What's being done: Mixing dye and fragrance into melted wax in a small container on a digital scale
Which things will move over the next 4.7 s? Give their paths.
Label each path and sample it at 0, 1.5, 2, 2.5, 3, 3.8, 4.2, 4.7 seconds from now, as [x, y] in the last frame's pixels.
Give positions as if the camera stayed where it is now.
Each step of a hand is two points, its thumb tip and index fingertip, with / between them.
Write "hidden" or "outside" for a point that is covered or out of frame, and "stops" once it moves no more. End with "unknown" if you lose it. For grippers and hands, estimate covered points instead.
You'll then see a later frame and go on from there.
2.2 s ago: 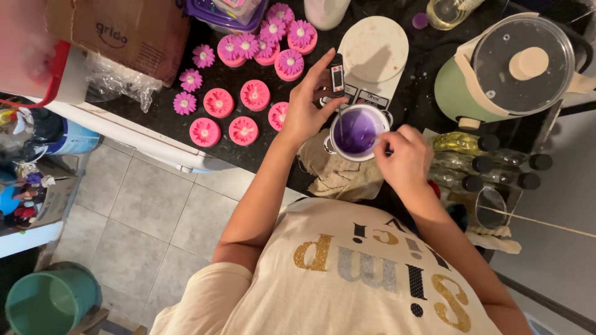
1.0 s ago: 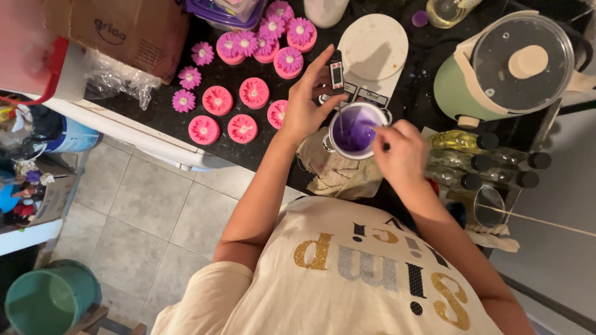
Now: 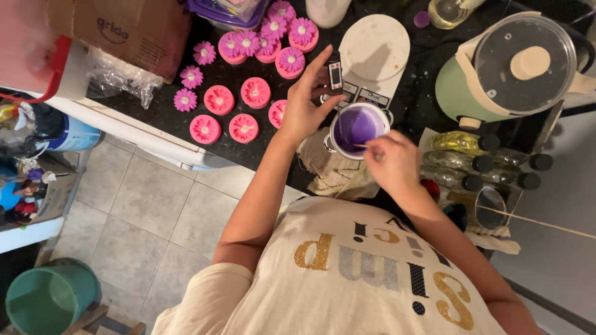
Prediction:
wooden stirring stick: [361, 145] [357, 142] [366, 129] [374, 141] [356, 140] [373, 134] [356, 140] [369, 128]
right hand: [367, 149]/[367, 143] [363, 147]/[362, 144] [369, 135]/[369, 128] [382, 137]/[379, 141] [361, 147]/[359, 143] [375, 134]/[374, 132] [362, 145]/[358, 142] [374, 134]/[373, 130]

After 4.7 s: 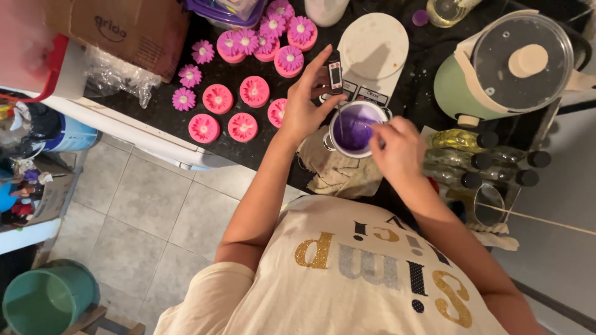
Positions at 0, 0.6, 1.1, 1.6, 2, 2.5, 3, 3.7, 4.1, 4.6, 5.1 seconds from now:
wooden stirring stick: [369, 126] [368, 127] [371, 139] [360, 143] [371, 135] [357, 139] [365, 122] [354, 132] [357, 140] [355, 140] [372, 131]
right hand: [374, 132]/[373, 128] [372, 132]/[369, 125] [378, 133]/[379, 136] [366, 144]/[364, 140] [381, 132]/[379, 139] [363, 143]/[362, 140] [371, 128]/[370, 124] [362, 135]/[358, 132] [365, 136]/[360, 135] [362, 139]/[358, 137] [379, 134]/[379, 137]

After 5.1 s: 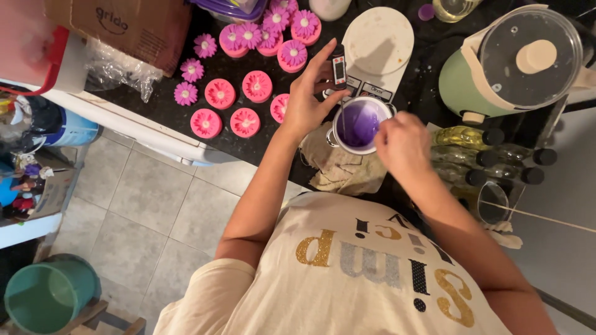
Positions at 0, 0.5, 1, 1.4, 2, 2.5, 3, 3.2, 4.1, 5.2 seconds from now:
wooden stirring stick: [376, 128] [370, 138] [356, 142] [372, 126] [369, 120] [369, 132] [366, 136] [376, 127] [368, 124] [374, 125]
right hand: [383, 130]/[383, 133] [374, 138]/[372, 139] [362, 153]/[358, 150] [373, 133]/[373, 133] [372, 126]/[369, 122] [370, 140]/[367, 134] [368, 145]/[365, 142] [377, 136]/[376, 135] [373, 132]/[369, 128] [378, 134]/[376, 127]

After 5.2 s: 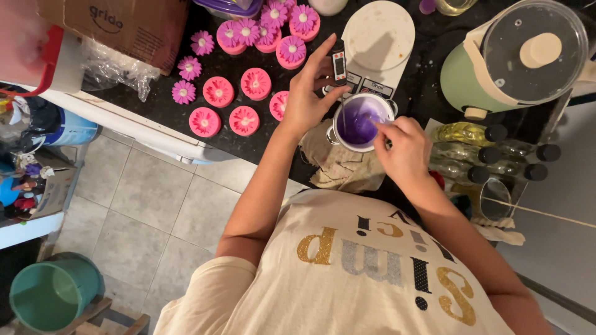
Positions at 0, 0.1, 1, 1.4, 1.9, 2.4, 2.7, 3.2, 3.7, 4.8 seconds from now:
wooden stirring stick: [374, 122] [370, 131] [357, 135] [370, 136] [361, 135] [367, 126] [364, 127] [376, 120] [367, 138] [381, 135]
right hand: [379, 131]/[377, 124] [372, 139]/[370, 136] [364, 139]/[360, 135] [374, 132]/[375, 136] [367, 138]/[364, 135] [371, 131]/[367, 126] [369, 132]/[366, 128] [385, 125]/[381, 120] [371, 137]/[373, 137] [383, 139]/[383, 135]

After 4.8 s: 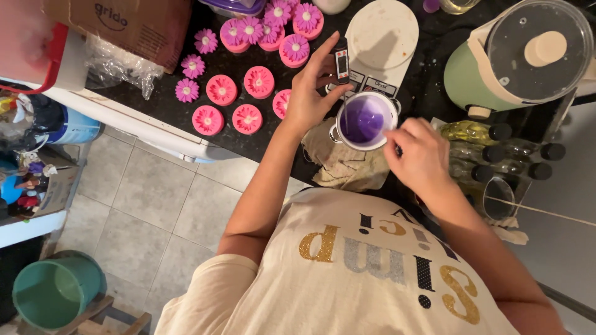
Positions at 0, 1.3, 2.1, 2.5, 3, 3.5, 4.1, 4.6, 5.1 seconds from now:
digital probe thermometer: [342, 64] [345, 104] [269, 149] [277, 147] [286, 151] stops
wooden stirring stick: [384, 133] [399, 143] [353, 164] stops
small white enamel pot: [366, 120] [366, 120] [366, 120] [366, 120] [366, 120] [366, 119] [382, 53] [394, 19] [393, 24]
left hand: [353, 87]/[335, 37] [358, 123]/[340, 96] [287, 150]/[246, 148] [293, 155]/[254, 144] [302, 152]/[283, 138] [336, 133]/[336, 134] [350, 74]/[352, 82] [365, 44]/[362, 53] [329, 85]/[324, 63]
right hand: [387, 137]/[387, 133] [403, 155]/[400, 147] [372, 176]/[375, 164] [414, 108]/[417, 96] [410, 108]/[407, 100] [406, 105]/[404, 96] [453, 68]/[457, 60] [378, 120]/[366, 94] [378, 107]/[386, 88]

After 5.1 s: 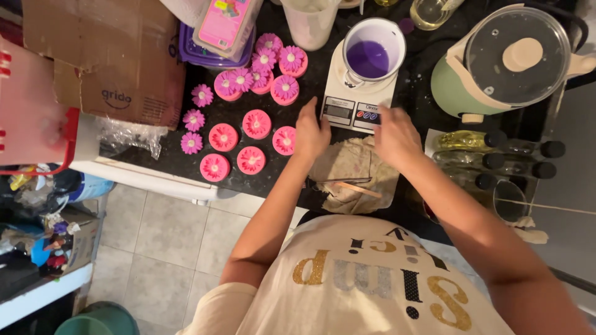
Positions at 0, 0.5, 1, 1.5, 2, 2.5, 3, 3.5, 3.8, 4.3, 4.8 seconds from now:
clear bottle of pale yellow fragrance: [433, 11] [433, 11] [466, 50] [507, 99] [450, 180] [421, 168] [425, 166] [454, 109] [452, 101] [435, 99] [437, 97]
black bottle cap: hidden hidden hidden hidden [484, 173] [436, 172] [429, 161] [338, 118] [326, 152] [344, 181] [351, 185]
left hand: [323, 117]/[315, 97] [321, 128]/[315, 105] [314, 151]/[317, 140] [377, 150]/[371, 119] [399, 151]/[407, 130] [437, 186]/[465, 165] [428, 174]/[467, 138] [344, 139]/[336, 106] [329, 165]/[321, 147] [351, 192]/[340, 177] [357, 199]/[346, 181]
right hand: [374, 131]/[378, 111] [422, 92]/[422, 81] unknown

